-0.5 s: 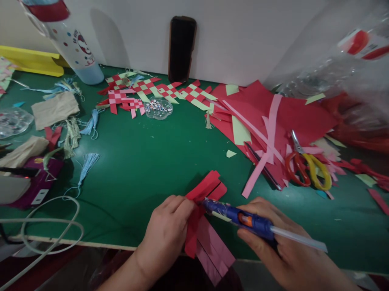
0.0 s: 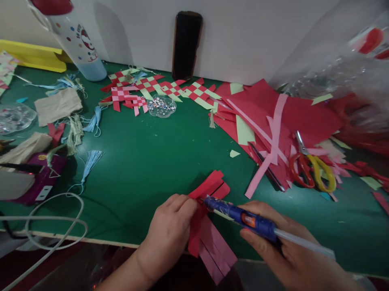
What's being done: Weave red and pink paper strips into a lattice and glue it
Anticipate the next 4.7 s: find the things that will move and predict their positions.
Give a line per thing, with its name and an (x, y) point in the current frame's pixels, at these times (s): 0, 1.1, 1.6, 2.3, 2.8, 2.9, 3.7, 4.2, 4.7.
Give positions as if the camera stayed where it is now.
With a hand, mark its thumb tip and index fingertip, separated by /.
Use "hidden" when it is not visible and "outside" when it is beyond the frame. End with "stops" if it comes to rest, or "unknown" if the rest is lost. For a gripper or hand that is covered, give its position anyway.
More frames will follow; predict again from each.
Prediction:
blue hot glue gun: (244, 218) (247, 218) (269, 213) (259, 214) (250, 215) (249, 214) (246, 221) (251, 223) (245, 227)
light green paper scrap: (224, 216) (226, 217) (251, 211) (240, 212) (232, 214) (231, 213) (226, 217) (229, 220) (224, 223)
right hand: (244, 224)/(238, 218) (248, 227)/(240, 219) (255, 214)/(259, 219) (244, 216)/(251, 218) (240, 218)/(245, 218) (238, 217)/(245, 216) (239, 226)/(247, 221) (237, 225)/(244, 221) (233, 229)/(241, 224)

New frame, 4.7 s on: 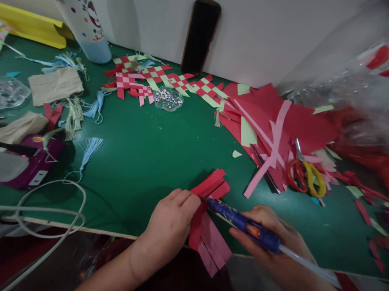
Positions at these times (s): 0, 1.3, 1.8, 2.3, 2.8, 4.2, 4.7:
blue hot glue gun: (246, 225) (244, 221) (250, 219) (279, 229) (338, 288) (348, 290) (348, 275)
light green paper scrap: (225, 220) (224, 217) (229, 214) (276, 214) (347, 276) (333, 259) (324, 235)
right hand: (234, 226)/(242, 222) (231, 223)/(239, 214) (238, 222)/(244, 216) (283, 222)/(263, 222) outside/(327, 277) outside/(321, 285) outside/(318, 252)

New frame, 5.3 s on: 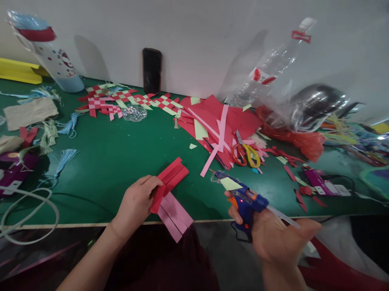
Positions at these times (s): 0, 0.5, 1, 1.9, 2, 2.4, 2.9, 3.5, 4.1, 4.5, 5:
blue hot glue gun: (243, 199) (244, 201) (243, 205) (236, 206) (234, 202) (199, 184) (194, 181) (192, 181) stops
light green paper scrap: (230, 184) (228, 190) (226, 194) (220, 196) (221, 194) (185, 184) (180, 183) stops
right hand: (317, 216)/(238, 189) (312, 216)/(252, 201) (317, 227)/(248, 205) (252, 204)/(230, 186) (233, 203)/(225, 183) (195, 189)/(194, 177) (189, 185)/(191, 174) (186, 185)/(191, 178) stops

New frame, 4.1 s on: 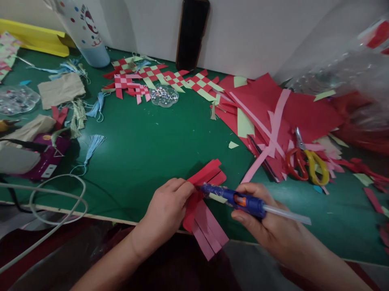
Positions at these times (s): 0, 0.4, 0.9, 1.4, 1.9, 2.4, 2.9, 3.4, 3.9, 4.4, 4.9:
blue hot glue gun: (236, 200) (240, 200) (236, 198) (236, 196) (237, 201) (233, 202) (289, 201) (294, 206) (293, 214) stops
light green paper scrap: (218, 198) (220, 197) (218, 197) (217, 195) (218, 199) (214, 201) (264, 188) hidden hidden hidden hidden
left hand: (186, 192)/(193, 195) (184, 192)/(194, 194) (185, 193)/(194, 194) (186, 193)/(194, 195) (185, 193)/(194, 195) (184, 193)/(193, 196) (188, 191)/(193, 188) (192, 190)/(197, 191) (190, 192)/(196, 189) (186, 191)/(193, 189) (188, 218)/(194, 205)
right hand: (238, 206)/(240, 195) (235, 205)/(237, 194) (232, 204)/(237, 193) (233, 204)/(238, 193) (232, 210)/(236, 197) (231, 212)/(235, 195) (274, 210)/(274, 197) (287, 214)/(300, 190) (306, 232)/(319, 201) (203, 198)/(196, 183) (212, 198)/(200, 181)

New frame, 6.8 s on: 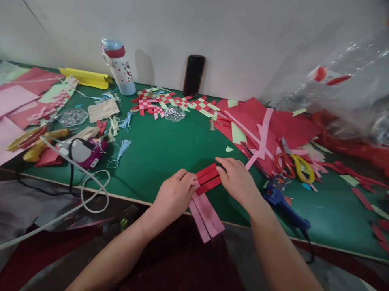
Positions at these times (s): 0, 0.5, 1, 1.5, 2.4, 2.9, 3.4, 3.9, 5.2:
blue hot glue gun: (279, 200) (279, 200) (279, 200) (279, 200) (279, 200) (279, 200) (277, 196) (256, 189) (226, 184)
light green paper scrap: hidden hidden hidden hidden hidden hidden hidden (235, 200) (205, 216)
left hand: (193, 184)/(194, 183) (191, 184)/(193, 176) (191, 184)/(193, 179) (191, 184)/(193, 179) (193, 183)/(195, 173) (190, 184)/(196, 187) (193, 183)/(198, 185) (191, 185)/(194, 185) (189, 183)/(193, 184)
right hand: (219, 166)/(213, 159) (216, 166)/(212, 164) (216, 167)/(212, 166) (213, 168)/(212, 167) (220, 179)/(214, 179) (293, 202)/(291, 192) (286, 210)/(283, 186) (256, 192)/(251, 178) (225, 190)/(226, 182)

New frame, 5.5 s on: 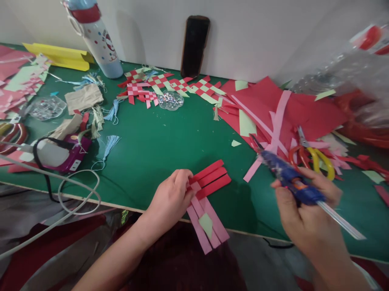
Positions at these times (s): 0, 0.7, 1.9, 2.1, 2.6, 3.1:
blue hot glue gun: (292, 178) (293, 186) (297, 197) stops
red and pink woven paper strips: (202, 198) (202, 200) (197, 196) (198, 195) (195, 191) (191, 186)
light green paper scrap: (206, 224) (206, 224) (206, 221) (208, 228) (244, 180) (284, 128)
left hand: (189, 187)/(192, 181) (194, 189)/(198, 186) (181, 205)/(188, 191) (181, 206)/(188, 191) (176, 216)/(181, 198) (177, 226)/(183, 199)
right hand: (275, 188)/(287, 171) (287, 192)/(307, 171) (206, 220)/(202, 209) (206, 218)/(206, 222) (274, 159)/(276, 140) (202, 211)/(194, 191)

